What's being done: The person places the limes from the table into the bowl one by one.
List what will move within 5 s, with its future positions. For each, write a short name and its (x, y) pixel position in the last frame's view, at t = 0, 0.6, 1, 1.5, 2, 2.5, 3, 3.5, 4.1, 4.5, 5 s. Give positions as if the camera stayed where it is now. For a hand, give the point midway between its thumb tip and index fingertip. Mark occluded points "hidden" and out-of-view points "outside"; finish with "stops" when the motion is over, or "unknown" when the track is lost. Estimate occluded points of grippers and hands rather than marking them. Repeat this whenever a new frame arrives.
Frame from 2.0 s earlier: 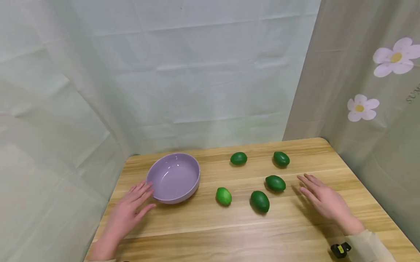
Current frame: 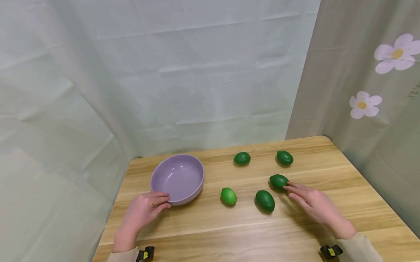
right hand: (281, 192) (282, 192) (282, 191) (282, 191) (280, 191) (279, 191) (279, 192) (277, 190) (278, 185) (274, 181) (272, 181)

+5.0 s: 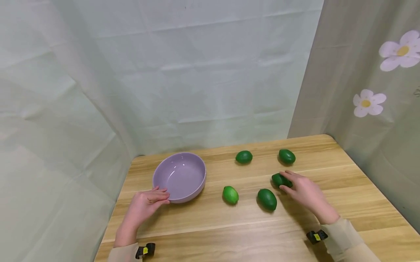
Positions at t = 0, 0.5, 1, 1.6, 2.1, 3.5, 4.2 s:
dark green lime: (282, 180) (282, 180) (281, 181) (281, 181) (281, 182) (281, 181) (270, 171)
right hand: (274, 180) (273, 180) (273, 179) (272, 180) (273, 181) (272, 180) (261, 170)

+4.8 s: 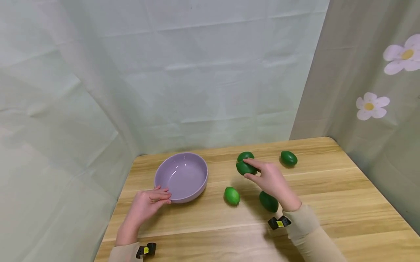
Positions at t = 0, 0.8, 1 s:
dark green lime: (247, 168) (225, 170) (218, 170)
right hand: (237, 168) (215, 170) (207, 170)

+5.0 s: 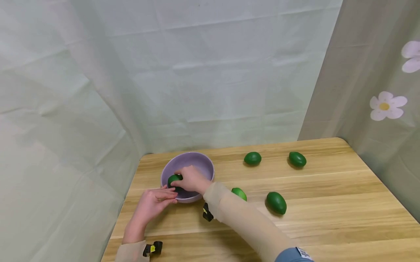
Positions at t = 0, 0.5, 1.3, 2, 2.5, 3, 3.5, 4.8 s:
right hand: (165, 183) (164, 182) (165, 178) (166, 177) (166, 176) (166, 172) (166, 176) (177, 169)

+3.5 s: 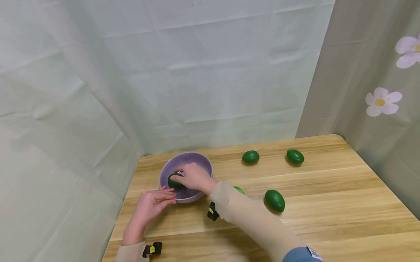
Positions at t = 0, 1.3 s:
right hand: (164, 176) (175, 170)

